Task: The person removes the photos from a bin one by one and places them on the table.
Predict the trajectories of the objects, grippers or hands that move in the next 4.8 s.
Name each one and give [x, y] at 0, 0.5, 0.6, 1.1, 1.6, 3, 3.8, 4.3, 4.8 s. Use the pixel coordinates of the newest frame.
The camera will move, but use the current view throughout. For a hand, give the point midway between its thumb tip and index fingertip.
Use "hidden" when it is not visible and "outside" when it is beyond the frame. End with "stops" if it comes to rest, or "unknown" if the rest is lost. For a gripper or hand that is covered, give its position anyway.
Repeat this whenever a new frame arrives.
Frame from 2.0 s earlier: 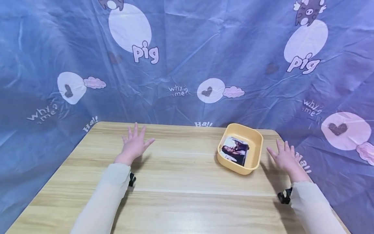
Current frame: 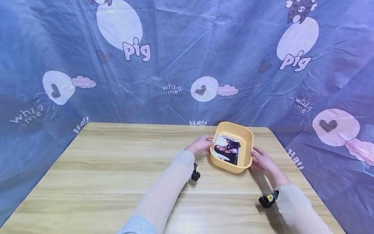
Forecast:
yellow plastic bin: [231, 147] [211, 147] [205, 147] [179, 152] [175, 153] stops
color photo of a long-haired woman on a light background: [226, 150] [206, 150] [200, 151] [175, 157] [172, 159] [170, 157] stops
left hand: [218, 142] [197, 144] [191, 145] [162, 152] [157, 154] stops
right hand: [257, 150] [234, 147] [228, 146] [201, 147] [198, 146] [180, 155] [180, 154] [181, 151] [179, 151]

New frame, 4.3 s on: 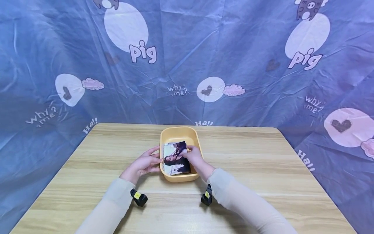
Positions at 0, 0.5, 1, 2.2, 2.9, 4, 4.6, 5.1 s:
color photo of a long-haired woman on a light background: [176, 158] [176, 157] [187, 139] [214, 140] stops
right hand: [187, 152] [186, 152] [199, 137] [226, 139] [224, 138] [190, 142] [186, 152] [186, 154]

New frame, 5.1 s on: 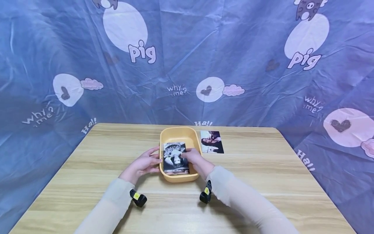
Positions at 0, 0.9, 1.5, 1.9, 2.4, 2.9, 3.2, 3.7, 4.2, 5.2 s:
black-and-white photo of a figure with a round headdress: [175, 157] [176, 155] [176, 154] [177, 153] [177, 148] [212, 135] [232, 135] [233, 142] stops
right hand: [186, 155] [186, 153] [187, 152] [188, 153] [188, 148] [225, 136] [243, 137] [246, 143] [248, 144] [194, 140]

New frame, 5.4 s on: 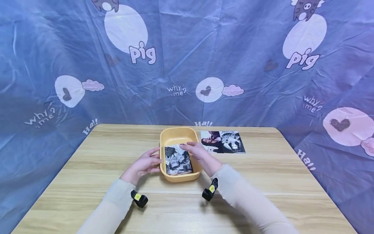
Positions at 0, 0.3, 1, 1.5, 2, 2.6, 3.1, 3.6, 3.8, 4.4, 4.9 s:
black-and-white photo with gray figures: [178, 159] [178, 159] [176, 157] [176, 156] [188, 140] [237, 134] [246, 138] [254, 142] stops
right hand: [187, 146] [187, 152] [187, 154] [186, 154] [200, 139] [251, 134] unknown

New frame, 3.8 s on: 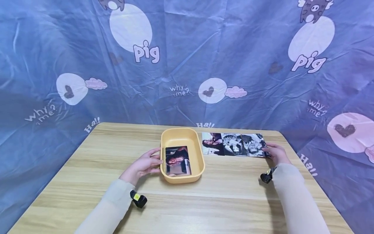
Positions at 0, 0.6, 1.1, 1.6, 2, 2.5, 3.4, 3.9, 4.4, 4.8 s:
dark color photo of a red-haired person: [178, 161] [178, 161] [178, 161] [178, 161] [178, 161] [177, 161] [176, 157] [177, 154] [203, 135] [248, 137]
right hand: [268, 148] [267, 138] [231, 128] [191, 141] [185, 153] [185, 157] [186, 153] [187, 151] [218, 136] [262, 139]

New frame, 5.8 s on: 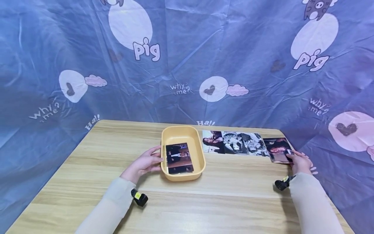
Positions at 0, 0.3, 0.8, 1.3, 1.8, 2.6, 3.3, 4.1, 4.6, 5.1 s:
dark color photo of a man in a suit: [179, 158] [179, 158] [179, 158] [179, 158] [179, 158] [177, 157] [177, 157] [177, 154] [196, 147] [230, 159]
right hand: [294, 152] [296, 155] [290, 150] [249, 131] [195, 133] [186, 154] [184, 157] [187, 151] [210, 144] [245, 156]

